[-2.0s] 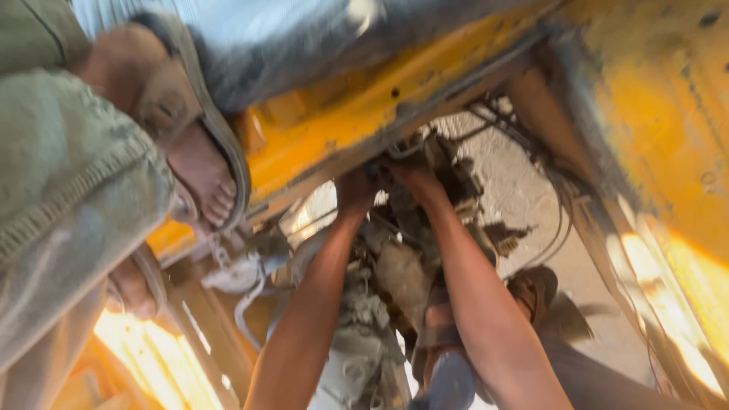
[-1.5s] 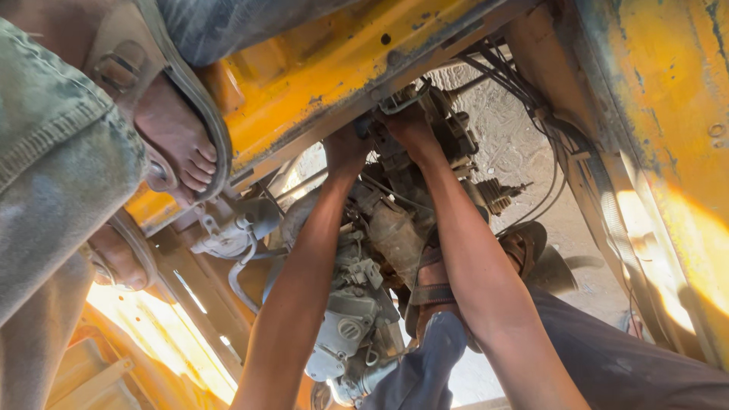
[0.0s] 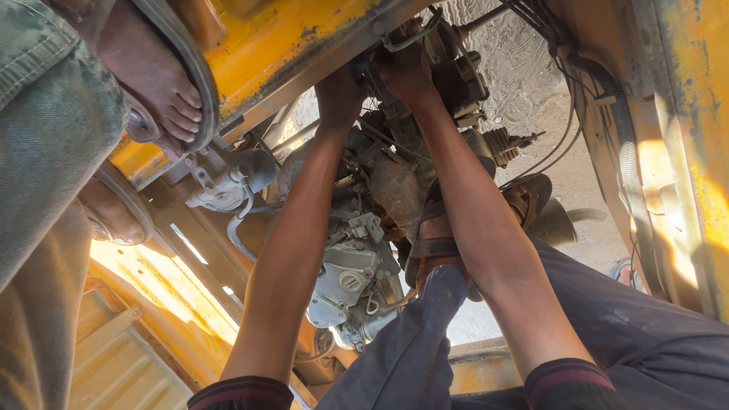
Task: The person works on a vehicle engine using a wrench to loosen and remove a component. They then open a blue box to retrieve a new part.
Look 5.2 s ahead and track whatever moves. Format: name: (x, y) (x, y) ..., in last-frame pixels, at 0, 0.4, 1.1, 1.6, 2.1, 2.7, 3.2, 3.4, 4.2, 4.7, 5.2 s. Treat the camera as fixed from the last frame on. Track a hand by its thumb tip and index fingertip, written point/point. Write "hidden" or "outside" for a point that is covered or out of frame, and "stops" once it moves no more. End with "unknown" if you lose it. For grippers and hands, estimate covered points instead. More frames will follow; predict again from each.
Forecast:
left hand: (376, 71)/(357, 44) (373, 74)/(355, 45) (376, 69)/(354, 41) (376, 68)/(357, 40) (380, 69)/(359, 41) (378, 72)/(355, 38) (375, 68)/(358, 42) (378, 71)/(356, 45) (375, 66)/(354, 36) (379, 56)/(355, 33) (378, 64)/(361, 38)
right hand: (357, 39)/(363, 21) (363, 37)/(365, 26) (363, 43)/(364, 30) (360, 43)/(361, 31) (362, 34)/(368, 21) (358, 36)/(361, 23) (360, 40)/(363, 22) (360, 47)/(363, 27) (355, 38)/(360, 28) (354, 36)/(362, 4) (359, 46)/(363, 23)

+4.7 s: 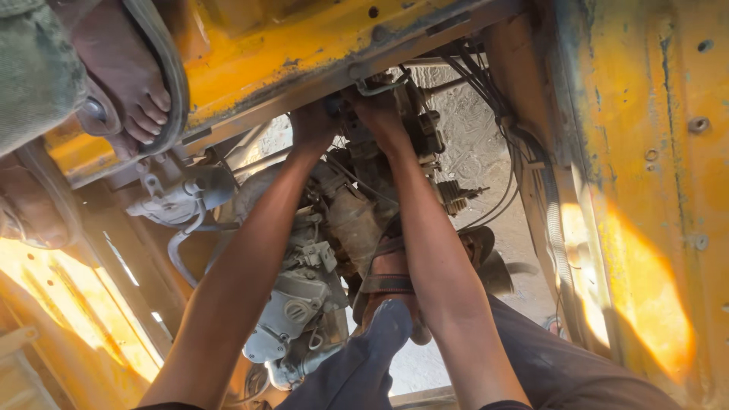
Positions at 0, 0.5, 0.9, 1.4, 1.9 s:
right hand: (331, 77)/(342, 52) (334, 87)/(340, 68) stops

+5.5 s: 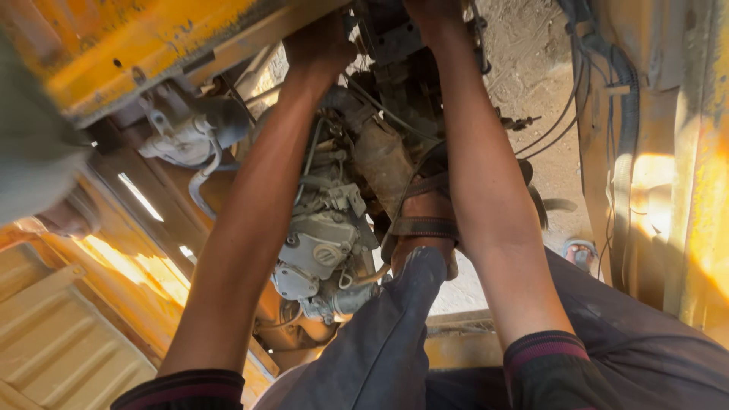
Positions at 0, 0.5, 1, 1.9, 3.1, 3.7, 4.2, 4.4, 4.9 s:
blue T-handle socket wrench: hidden hidden hidden hidden outside outside outside (683, 132) (472, 162)
left hand: (357, 47)/(345, 3) (362, 48)/(344, 12) (366, 76)/(344, 11) (436, 42)/(406, 23) (431, 44)/(393, 23) (422, 54)/(417, 6) (406, 60)/(403, 0) (403, 60)/(403, 6) (391, 51)/outside

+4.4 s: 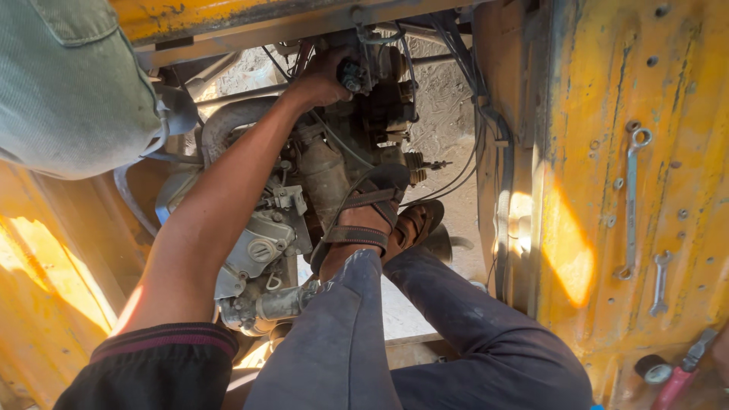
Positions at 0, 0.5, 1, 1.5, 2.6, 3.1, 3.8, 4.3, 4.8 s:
blue T-handle socket wrench: (540, 184) (400, 183) (385, 171) (384, 167) (403, 142) (430, 114) (419, 80) (409, 72) (411, 62)
left hand: (349, 100)/(354, 58) (340, 91)/(348, 42) (336, 90)/(341, 37) (329, 91)/(338, 39) (318, 108)/(324, 69) (341, 105)/(346, 50) (350, 109)/(341, 50) stops
right hand: (670, 336)/(690, 314) (428, 246)/(426, 222) (406, 218)/(402, 198) (408, 214)/(397, 201) (414, 179)/(424, 158) (485, 132)/(517, 118) (452, 88)/(475, 75) (423, 79)/(455, 66) (425, 60)/(456, 52)

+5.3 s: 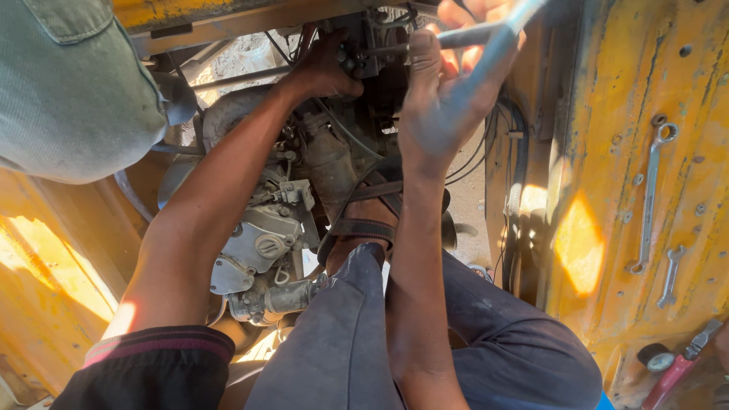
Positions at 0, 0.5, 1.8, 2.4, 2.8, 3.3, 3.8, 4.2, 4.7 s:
blue T-handle socket wrench: (424, 42) (401, 12) (418, 33) (417, 37) (426, 47) (445, 62) (499, 91) outside outside
right hand: (425, 45)/(495, 16) (436, 31)/(460, 6) (400, 37)/(419, 22) (405, 37)/(437, 8) (417, 38)/(448, 27) (458, 59)/(487, 45) (545, 96)/(592, 90) outside outside

